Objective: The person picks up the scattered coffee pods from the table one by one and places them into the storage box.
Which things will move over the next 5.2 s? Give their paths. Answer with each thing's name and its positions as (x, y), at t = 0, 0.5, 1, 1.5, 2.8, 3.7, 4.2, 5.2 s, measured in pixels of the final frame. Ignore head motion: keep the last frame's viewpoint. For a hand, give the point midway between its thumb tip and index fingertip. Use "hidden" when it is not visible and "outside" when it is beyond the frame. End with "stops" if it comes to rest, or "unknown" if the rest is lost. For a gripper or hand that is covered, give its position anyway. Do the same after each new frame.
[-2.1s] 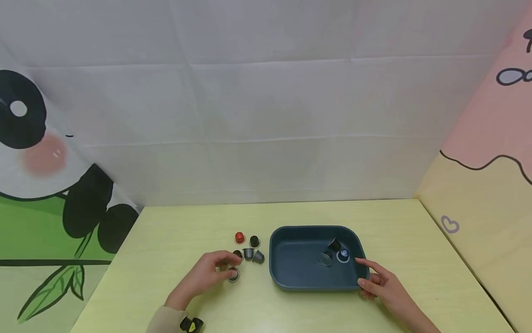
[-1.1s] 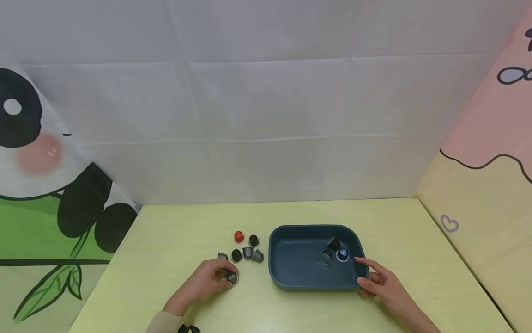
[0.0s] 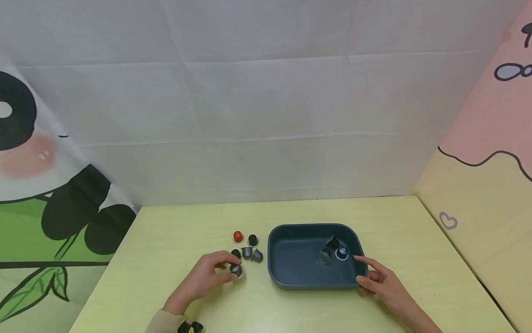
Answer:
gray coffee pod: (236, 270) (245, 264) (261, 253) (284, 239) (317, 225) (322, 233) (323, 241) (322, 252)
left hand: (233, 269) (242, 262) (257, 252) (278, 239) (311, 225) (315, 233) (316, 240) (316, 247)

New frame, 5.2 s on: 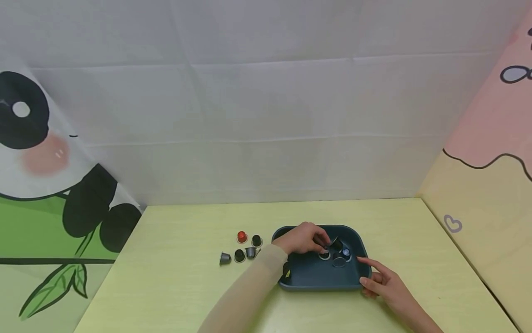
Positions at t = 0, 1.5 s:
left hand: (319, 248) (326, 231)

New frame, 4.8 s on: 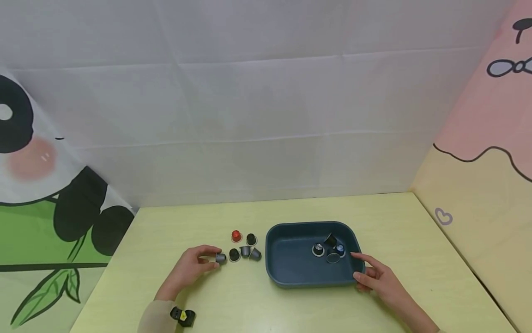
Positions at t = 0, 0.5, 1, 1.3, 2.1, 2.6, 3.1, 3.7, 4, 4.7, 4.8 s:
gray coffee pod: (220, 258) (222, 254) (229, 251) (234, 249) (273, 238) (300, 231) (322, 227) (336, 238) (337, 247) (343, 259) (343, 259)
left hand: (213, 257) (215, 253) (222, 249) (228, 247) (266, 238) (294, 231) (313, 227) (327, 237) (328, 247) (334, 258) (335, 259)

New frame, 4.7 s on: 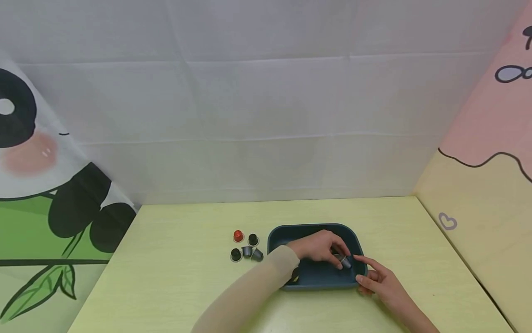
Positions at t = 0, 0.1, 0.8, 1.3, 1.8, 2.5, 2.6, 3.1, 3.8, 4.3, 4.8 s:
left hand: (337, 261) (338, 262) (341, 257) (342, 239) (324, 221) (267, 222) (260, 223) (234, 238) (228, 248) (230, 250) (231, 253)

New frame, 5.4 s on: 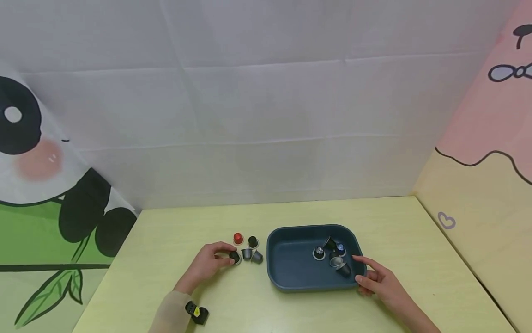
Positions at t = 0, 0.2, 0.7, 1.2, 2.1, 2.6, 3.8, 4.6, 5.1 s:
black coffee pod: (234, 256) (233, 255) (234, 251) (247, 246) (279, 233) (299, 227) (320, 233) (321, 246) (320, 248)
left hand: (229, 255) (228, 253) (228, 248) (241, 243) (273, 231) (293, 224) (313, 229) (315, 244) (316, 243)

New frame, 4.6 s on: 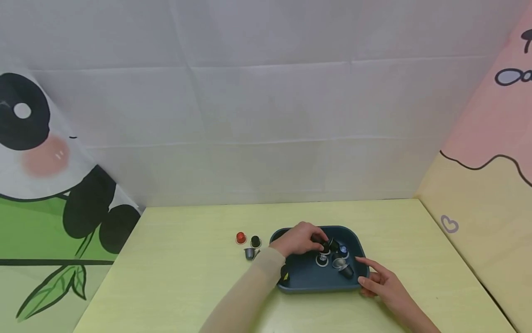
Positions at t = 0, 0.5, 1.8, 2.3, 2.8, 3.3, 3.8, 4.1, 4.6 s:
left hand: (318, 245) (319, 244) (300, 220) (271, 227) (252, 242) (247, 251) (245, 255) stops

